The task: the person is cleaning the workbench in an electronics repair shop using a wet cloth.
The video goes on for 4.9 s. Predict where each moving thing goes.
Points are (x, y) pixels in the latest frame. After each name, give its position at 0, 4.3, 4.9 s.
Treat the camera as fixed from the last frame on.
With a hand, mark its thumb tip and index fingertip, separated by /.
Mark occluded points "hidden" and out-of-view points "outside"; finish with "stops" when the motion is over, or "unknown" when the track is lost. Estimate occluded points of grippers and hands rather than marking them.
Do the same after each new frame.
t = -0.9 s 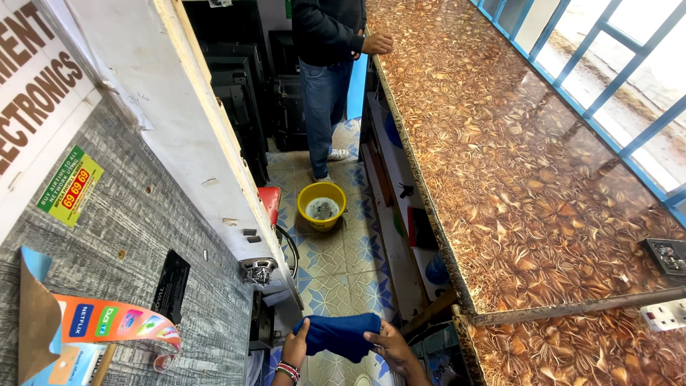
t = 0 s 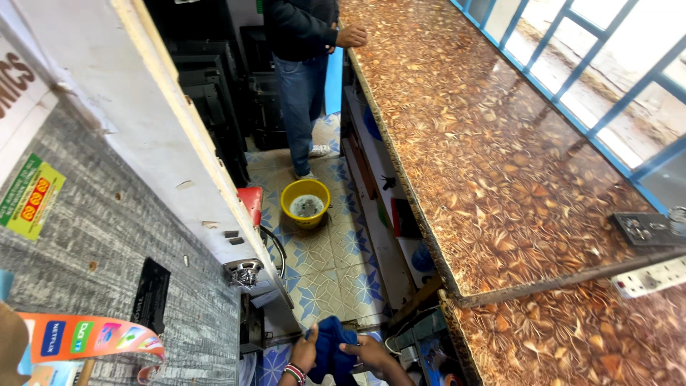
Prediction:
blue cloth: (332, 347) (315, 178) (325, 178)
left hand: (316, 321)/(316, 346) (302, 196)/(303, 206) (280, 201)/(287, 216)
right hand: (339, 344)/(339, 342) (312, 173)/(318, 174) (319, 171)/(323, 172)

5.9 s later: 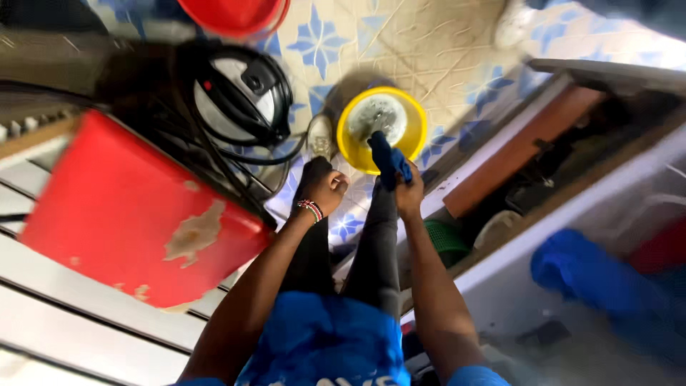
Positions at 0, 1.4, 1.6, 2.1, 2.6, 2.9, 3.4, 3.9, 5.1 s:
blue cloth: (388, 161) (378, 134) (372, 135) (370, 124) (366, 142) (370, 141) (380, 131) stops
left hand: (346, 183)/(346, 181) (383, 126)/(380, 136) (373, 149)/(371, 154) (366, 118)/(367, 124) (371, 136)/(371, 139) (366, 134)/(368, 134) (380, 140)/(377, 146) (370, 140)/(369, 139) (379, 117)/(383, 128)
right hand: (396, 169)/(402, 157) (375, 141)/(376, 148) (372, 146)/(375, 150) (372, 128)/(385, 120) (364, 149)/(364, 146) (381, 128)/(382, 131) (373, 134)/(380, 125) (375, 138)/(376, 136) (370, 137)/(375, 124)

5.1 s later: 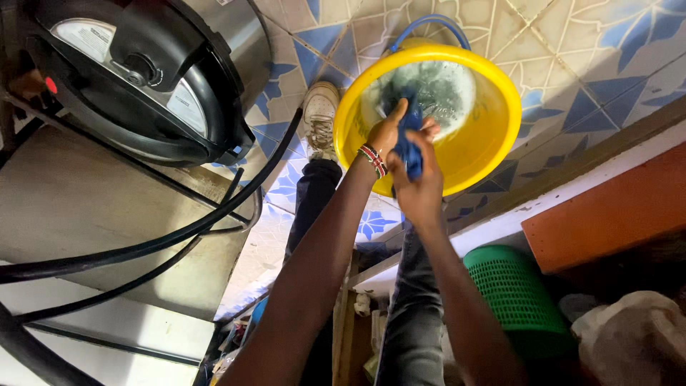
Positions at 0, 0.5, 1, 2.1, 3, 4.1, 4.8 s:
blue cloth: (407, 134) (401, 127) (420, 125) (404, 87) (406, 121) (402, 131) (393, 126)
left hand: (414, 98)/(423, 111) (406, 120)/(402, 119) (398, 158)/(403, 137) (383, 91)/(388, 94) (392, 129)/(395, 121) (402, 143)/(395, 136) (414, 125)/(412, 128)
right hand: (390, 160)/(402, 134) (427, 119)/(424, 131) (397, 144)/(420, 120) (409, 113)/(425, 75) (437, 114)/(429, 122) (406, 156)/(408, 156) (396, 158)/(399, 145)

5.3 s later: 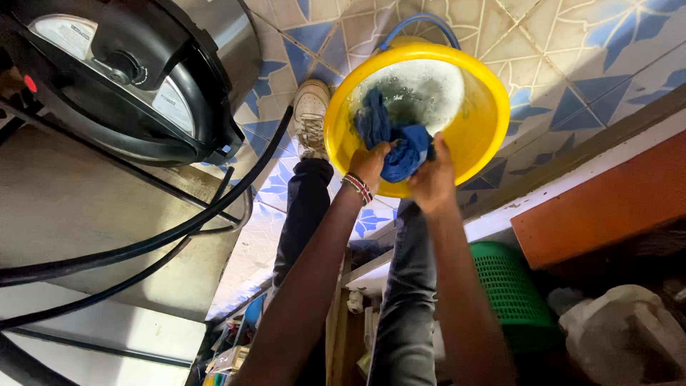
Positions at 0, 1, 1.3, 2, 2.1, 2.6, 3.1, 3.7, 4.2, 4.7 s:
blue cloth: (394, 145) (406, 131) (400, 136) (385, 118) (391, 128) (394, 118) (401, 123) (399, 122) (391, 131) (386, 130)
left hand: (401, 141)/(398, 142) (416, 143)/(398, 140) (417, 147)/(399, 123) (396, 103)/(398, 119) (401, 108)/(397, 128) (410, 105)/(407, 100) (414, 123)/(406, 87) (416, 120)/(409, 92) (404, 112)/(404, 123) (401, 116)/(408, 136)
right hand: (439, 122)/(415, 136) (403, 136)/(404, 154) (390, 163)/(395, 177) (389, 173)/(406, 136) (396, 163)/(413, 129) (393, 165)/(402, 168) (390, 179)/(397, 181) (384, 177)/(389, 179) (386, 177)/(410, 148) (407, 159)/(418, 143)

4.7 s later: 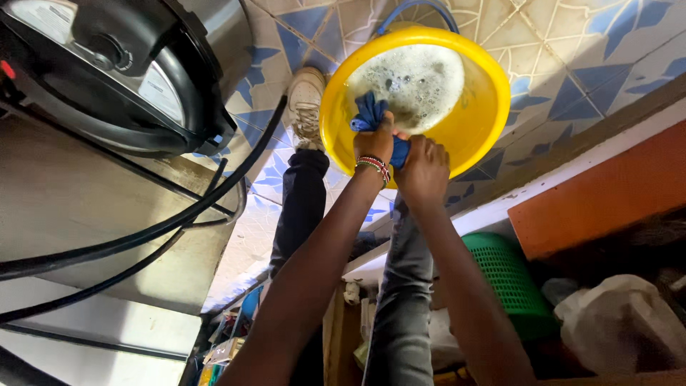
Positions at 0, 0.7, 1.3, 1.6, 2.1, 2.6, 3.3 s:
blue cloth: (382, 129) (395, 131) (401, 139) (397, 142) (393, 147) (388, 159) (403, 213)
left hand: (396, 115)/(404, 135) (413, 134)/(409, 115) (420, 140)/(413, 102) (416, 143)/(406, 112) (409, 129)/(410, 126) (409, 137)/(407, 151) (440, 209)/(408, 197)
right hand: (402, 158)/(413, 143) (382, 186)/(387, 181) (378, 195)/(386, 192) (372, 194)/(382, 194) (374, 194)/(383, 186) (375, 202)/(381, 187) (383, 265)/(413, 249)

